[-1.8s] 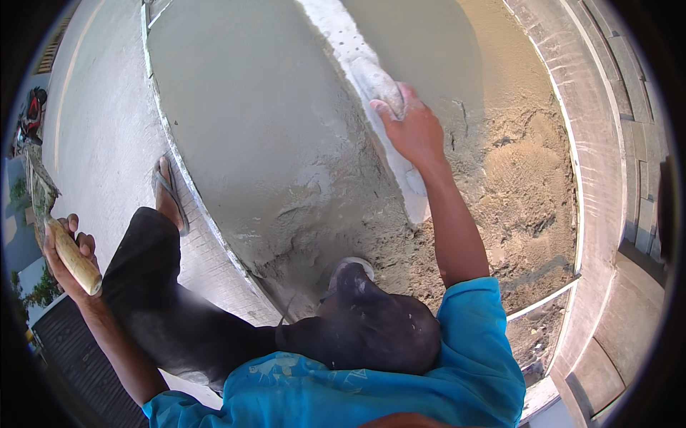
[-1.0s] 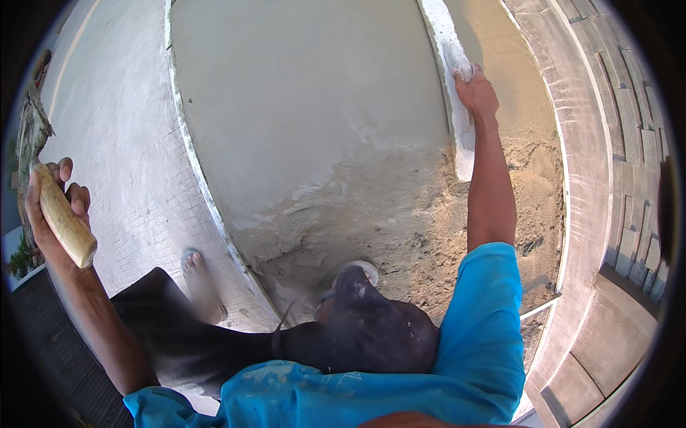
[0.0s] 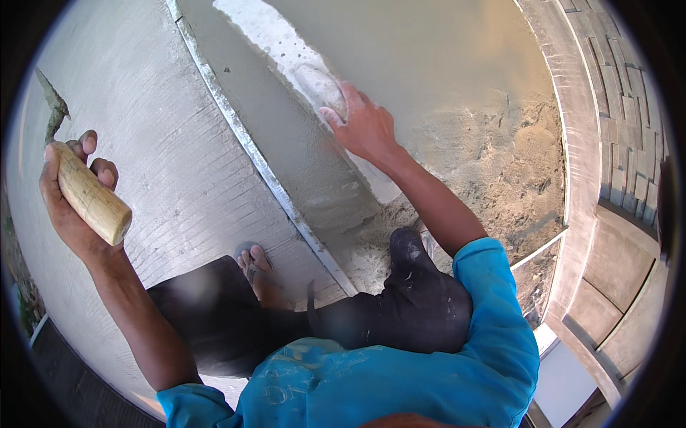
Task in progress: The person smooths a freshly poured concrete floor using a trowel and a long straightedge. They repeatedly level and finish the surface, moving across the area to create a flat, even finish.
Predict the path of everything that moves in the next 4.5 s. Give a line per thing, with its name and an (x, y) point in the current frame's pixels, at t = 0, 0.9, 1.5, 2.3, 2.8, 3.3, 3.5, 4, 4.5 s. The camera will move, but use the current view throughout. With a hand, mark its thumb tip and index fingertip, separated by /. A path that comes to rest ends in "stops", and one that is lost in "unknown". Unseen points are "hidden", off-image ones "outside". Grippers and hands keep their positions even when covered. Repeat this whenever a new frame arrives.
long white concrete float: (316, 86) (273, 117) (274, 133) (373, 93) (263, 120) (295, 112) (294, 114) (281, 130) (302, 116)
wooden-handled trowel: (60, 152) (83, 113) (81, 112) (70, 122) (73, 134) (83, 166) (91, 163) (91, 164) (97, 163)
left hand: (56, 150)/(77, 150) (71, 109)/(80, 99) (72, 106)/(84, 95) (62, 117)/(72, 105) (55, 130)/(66, 111) (34, 143)/(50, 118) (36, 137)/(53, 114) (37, 134)/(53, 113) (37, 130)/(54, 109)
right hand: (328, 111)/(344, 83) (280, 148)/(296, 118) (277, 164)/(291, 135) (365, 108)/(391, 91) (263, 148)/(281, 119) (291, 137)/(312, 109) (293, 138)/(313, 111) (285, 156)/(300, 126) (303, 143)/(321, 114)

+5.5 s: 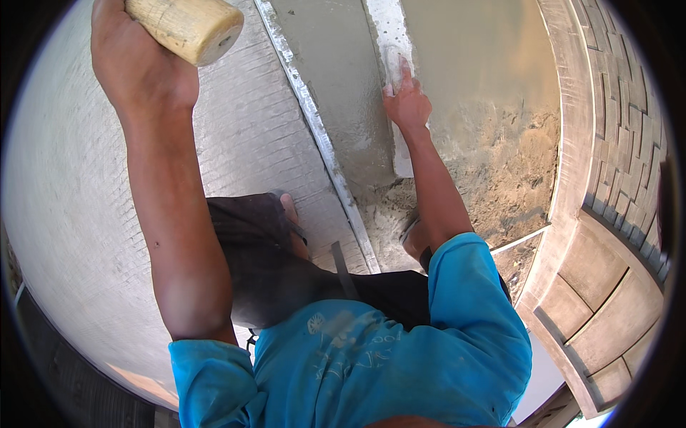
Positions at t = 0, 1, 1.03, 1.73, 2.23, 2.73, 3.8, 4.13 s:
long white concrete float: (397, 62) (330, 76) (336, 73) (440, 67) (305, 14) (305, 19) (326, 72) (319, 44)
wooden-handled trowel: (150, 9) (131, 8) (128, 10) outside (127, 13) (141, 7) (149, 3) outside
right hand: (386, 89)/(402, 57) (330, 108)/(342, 75) (335, 107)/(347, 74) (430, 73)/(457, 67) (299, 34)/(320, 10) (303, 38)/(319, 15) (329, 103)/(342, 69) (322, 65)/(334, 35)

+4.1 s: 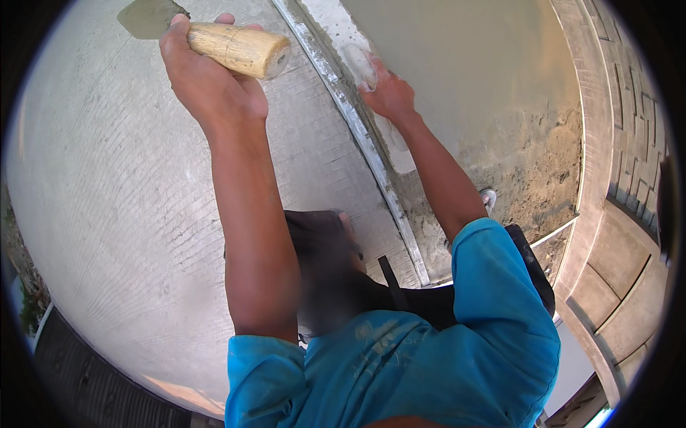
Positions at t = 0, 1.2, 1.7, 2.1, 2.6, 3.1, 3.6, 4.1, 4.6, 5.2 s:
long white concrete float: (357, 64) (424, 202) (403, 94) (368, 77) (399, 153) (424, 230) (377, 112) (402, 89) (482, 74) (509, 68)
wooden-handled trowel: (193, 34) (187, 52) (213, 101) (217, 99) (213, 102) (210, 103) (217, 83) (211, 86) (205, 88) (206, 90)
left hand: (185, 24)/(185, 22) (204, 38)/(202, 48) (231, 93)/(214, 102) (234, 93)/(221, 101) (230, 94)/(215, 105) (228, 96)/(218, 102) (234, 76)/(222, 82) (225, 79)/(209, 90) (215, 82)/(207, 89) (216, 86)/(209, 93)
right hand: (363, 86)/(371, 54) (424, 239)/(439, 216) (403, 119)/(416, 86) (372, 97)/(378, 63) (406, 183)/(411, 152) (426, 260)/(438, 242) (386, 147)/(389, 114) (401, 117)/(413, 83) (479, 87)/(494, 70) (505, 70)/(521, 64)

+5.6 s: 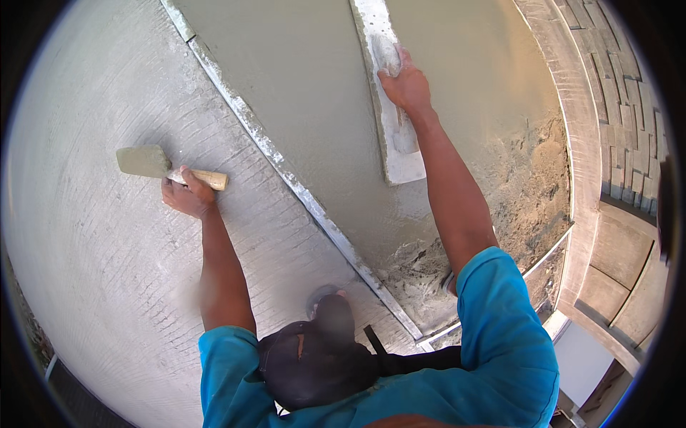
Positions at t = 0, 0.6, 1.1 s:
long white concrete float: (386, 58) (243, 81) (289, 78)
right hand: (379, 72)/(401, 49) (243, 101)/(254, 64) (292, 98)/(301, 63)

